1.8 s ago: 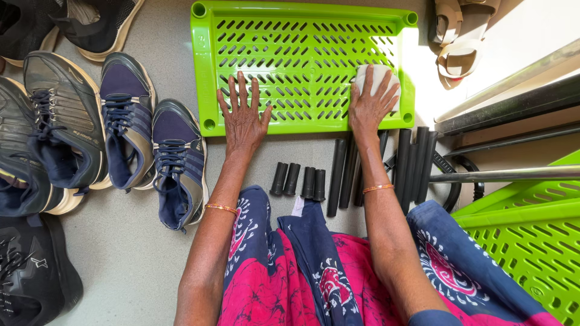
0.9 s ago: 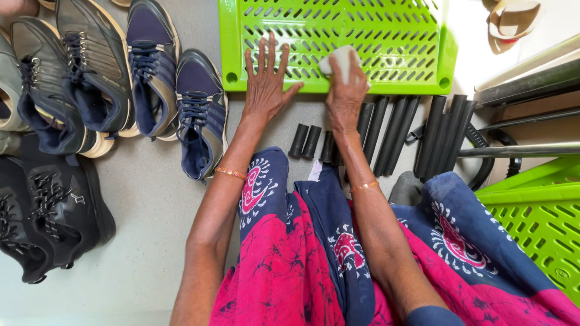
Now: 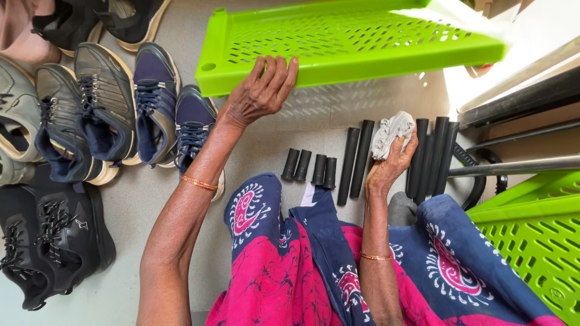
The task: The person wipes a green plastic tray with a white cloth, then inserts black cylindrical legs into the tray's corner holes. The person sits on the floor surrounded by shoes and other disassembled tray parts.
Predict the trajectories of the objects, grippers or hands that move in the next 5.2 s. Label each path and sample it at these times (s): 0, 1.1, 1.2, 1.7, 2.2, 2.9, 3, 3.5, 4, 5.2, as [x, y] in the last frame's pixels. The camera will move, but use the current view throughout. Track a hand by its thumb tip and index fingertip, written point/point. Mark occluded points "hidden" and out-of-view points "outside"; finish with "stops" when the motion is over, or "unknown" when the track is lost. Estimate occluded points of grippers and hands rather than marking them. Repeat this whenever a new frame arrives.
green perforated plastic tray: [349, 43] [313, 60] [317, 60] [316, 57] [302, 63] [301, 61] [303, 61] [314, 60] [332, 57] [336, 56]
white cloth: [392, 134] [348, 35] [345, 37] [404, 22] [402, 25] [451, 16] [428, 17] [405, 30] [300, 21] [317, 38]
left hand: [281, 79]/[291, 57] [263, 47]/[265, 33] [265, 47]/[262, 38] [257, 46]/[257, 38] [336, 62]/[297, 36] [347, 50]/[304, 39] [348, 50]/[306, 37] [209, 45]/[178, 28] [141, 43]/[147, 27] [165, 57]/[151, 36]
right hand: [399, 137]/[413, 124] [298, 36]/[321, 41] [296, 27]/[319, 20] [370, 3]/outside [365, 5]/[372, 1] outside outside [356, 23]/outside [247, 30]/outside [275, 63]/[280, 11]

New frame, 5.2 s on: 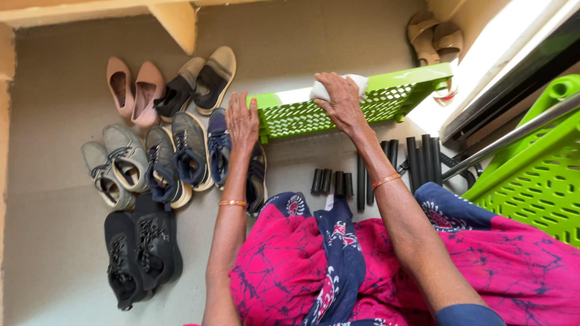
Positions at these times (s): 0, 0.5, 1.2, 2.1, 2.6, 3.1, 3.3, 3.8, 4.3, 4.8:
green perforated plastic tray: [349, 101] [334, 100] [333, 108] [338, 98] [340, 95] [341, 97] [340, 98] [339, 99] [326, 105] [325, 105]
white cloth: [339, 88] [355, 79] [414, 75] [403, 102] [401, 96] [384, 98] [362, 102] [287, 107] [263, 114] [264, 132]
left hand: [254, 103]/[245, 95] [323, 103]/[313, 73] [328, 93]/[330, 91] [370, 87]/[345, 84] [369, 88]/[343, 85] [371, 88]/[346, 86] [370, 88]/[347, 86] [365, 90]/[347, 79] [365, 92]/[345, 87] [367, 93]/[349, 83]
right hand: [316, 102]/[320, 76] [332, 92]/[339, 68] [394, 68]/[400, 61] [408, 101]/[416, 103] [404, 97]/[416, 96] [386, 95]/[399, 94] [355, 97]/[368, 95] [293, 119]/[290, 105] [268, 121]/[256, 114] [271, 143]/[260, 138]

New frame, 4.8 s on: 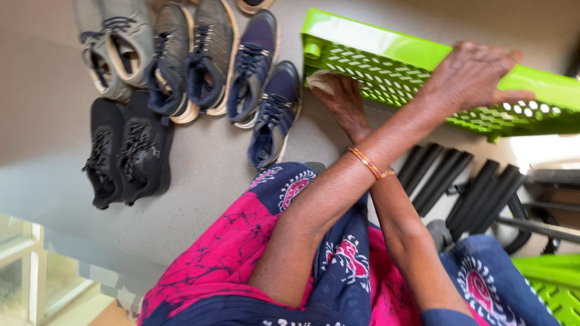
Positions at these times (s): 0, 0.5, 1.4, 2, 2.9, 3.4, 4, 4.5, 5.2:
green perforated plastic tray: [440, 80] [474, 91] [460, 109] [453, 122] [430, 111] [459, 62] [460, 59] [459, 60] [448, 71]
white cloth: [324, 81] [386, 83] [578, 87] outside outside outside [572, 132] [567, 130] [521, 174]
left hand: [534, 95]/[508, 56] [545, 99]/[517, 62] [521, 123]/[486, 89] [504, 151]/[487, 98] [315, 68]/[300, 63] [335, 59]/[320, 19] [348, 69]/[337, 42] [349, 71]/[341, 47] [419, 59]/[420, 15]
right hand: [328, 102]/[315, 88] [409, 130]/[408, 118] [554, 91]/[578, 79] outside outside outside [554, 127]/outside [548, 128]/outside [511, 170]/[527, 165]

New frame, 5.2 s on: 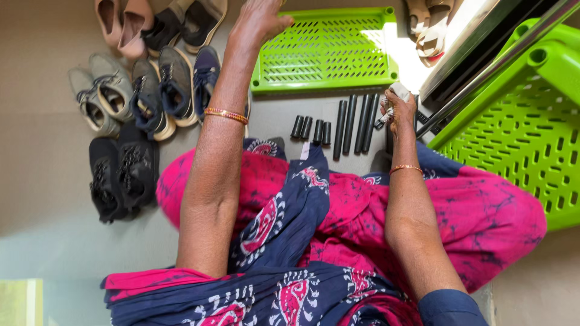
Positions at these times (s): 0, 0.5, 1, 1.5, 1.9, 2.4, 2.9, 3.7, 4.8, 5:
white cloth: [397, 95] [377, 127] [357, 130] [354, 135] [352, 134] [349, 115] [342, 57] [304, 63] [304, 37] [294, 37]
left hand: [292, 22]/[284, 1] [295, 53]/[287, 35] [383, 45]/[411, 25] outside outside [299, 41]/[292, 37] [315, 70]/[304, 56] [290, 98]/[281, 77] [309, 79]/[288, 60] [307, 81]/[287, 62]
right hand: [389, 94]/[399, 90] [365, 129]/[377, 119] [348, 137]/[359, 123] [346, 141]/[355, 127] [344, 143]/[354, 127] [340, 123]/[349, 110] [336, 65]/[351, 50] [306, 74]/[305, 62] [302, 44]/[299, 30] [287, 49]/[284, 35]

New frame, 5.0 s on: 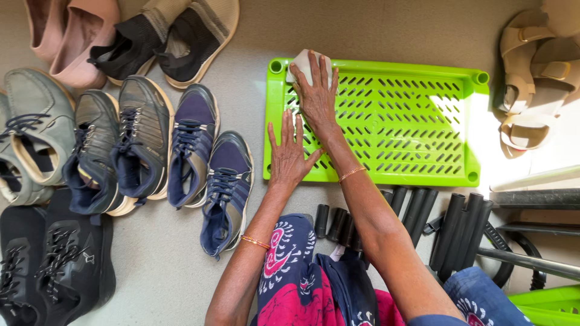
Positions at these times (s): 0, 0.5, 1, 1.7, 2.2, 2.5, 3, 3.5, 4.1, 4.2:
white cloth: [309, 69] [396, 72] [445, 84] [460, 125] [392, 149] [373, 146] [296, 84] [289, 125] [331, 169] [359, 173]
left hand: [324, 149]/[297, 115] [323, 148]/[296, 115] [343, 166]/[322, 123] [352, 181]/[341, 130] [352, 179]/[337, 127] [330, 175]/[302, 134] [300, 182]/[266, 153] [295, 179]/[259, 154] [284, 179]/[288, 154] [285, 179]/[291, 155]
right hand: [297, 86]/[294, 65] [381, 80]/[387, 60] [439, 93]/[443, 79] [448, 139]/[454, 118] [367, 159]/[379, 140] [360, 148]/[363, 132] [292, 72]/[287, 64] [278, 140]/[270, 128] [325, 189]/[313, 172] [352, 196]/[344, 175]

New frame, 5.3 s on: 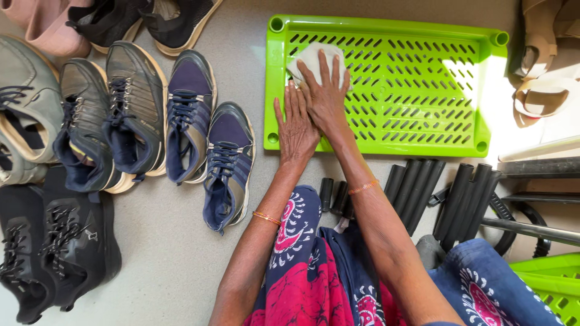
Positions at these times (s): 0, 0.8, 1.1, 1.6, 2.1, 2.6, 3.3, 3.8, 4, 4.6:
white cloth: [316, 64] [440, 57] [454, 81] [423, 126] [420, 100] [356, 51] [322, 100] [360, 134] [384, 136] [460, 140]
left hand: [313, 118]/[300, 88] [317, 114]/[293, 89] [316, 113]/[293, 89] [315, 114]/[291, 90] [301, 115]/[280, 93] [311, 137]/[277, 107] [309, 150]/[279, 107] [307, 151]/[279, 108] [307, 150]/[280, 108] [324, 152]/[308, 113]
right hand: [304, 87]/[303, 65] [420, 60]/[430, 42] [435, 87]/[449, 70] [407, 127]/[423, 117] [394, 85]/[417, 72] [336, 55]/[340, 32] [303, 120]/[298, 101] [342, 157]/[335, 136] [371, 158]/[361, 137] [452, 160]/[444, 135]

